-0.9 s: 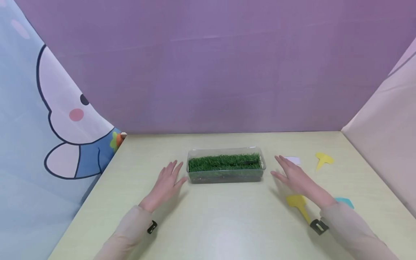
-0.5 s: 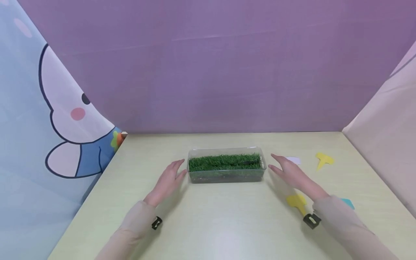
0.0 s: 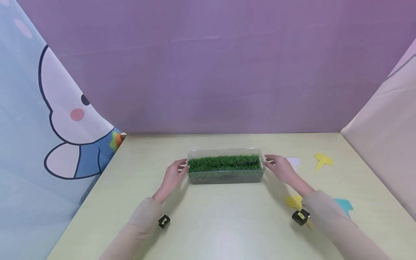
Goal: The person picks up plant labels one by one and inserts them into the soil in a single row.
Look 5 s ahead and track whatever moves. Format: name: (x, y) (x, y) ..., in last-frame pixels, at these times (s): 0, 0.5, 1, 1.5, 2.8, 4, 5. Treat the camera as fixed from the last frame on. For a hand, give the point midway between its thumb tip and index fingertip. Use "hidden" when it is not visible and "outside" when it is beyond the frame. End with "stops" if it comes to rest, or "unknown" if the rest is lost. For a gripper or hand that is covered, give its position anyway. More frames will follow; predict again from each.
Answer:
clear planter with artificial grass: (226, 166) (225, 166) (224, 166) (225, 166) (229, 176) stops
white plant label: (293, 162) (293, 162) (293, 162) (293, 162) (293, 162) (293, 162) (286, 157)
left hand: (186, 163) (186, 165) (186, 166) (186, 167) (189, 175) stops
right hand: (264, 159) (263, 160) (263, 162) (263, 162) (271, 174) (273, 166) (279, 152)

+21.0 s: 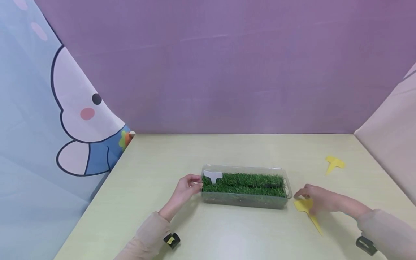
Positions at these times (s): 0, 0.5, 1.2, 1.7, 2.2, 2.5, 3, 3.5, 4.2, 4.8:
yellow plant label: (306, 207) (306, 208) (306, 207) (308, 207) (313, 205) (312, 202) (310, 193) (306, 185) (300, 174) (288, 166)
right hand: (304, 207) (304, 209) (305, 209) (306, 208) (309, 199) (309, 194) (308, 185) (305, 177) (298, 167) (285, 161)

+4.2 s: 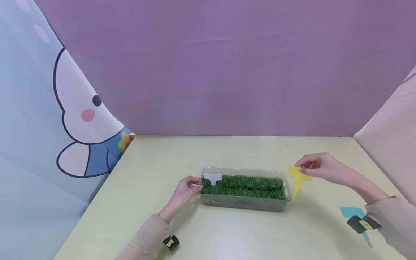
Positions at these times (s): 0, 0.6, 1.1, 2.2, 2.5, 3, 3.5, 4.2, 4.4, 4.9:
yellow plant label: (300, 177) (288, 170) (275, 168) (255, 168) (250, 170) (242, 171) (236, 173) (234, 176) stops
right hand: (298, 170) (285, 164) (273, 162) (254, 164) (248, 165) (241, 167) (235, 168) (231, 172) stops

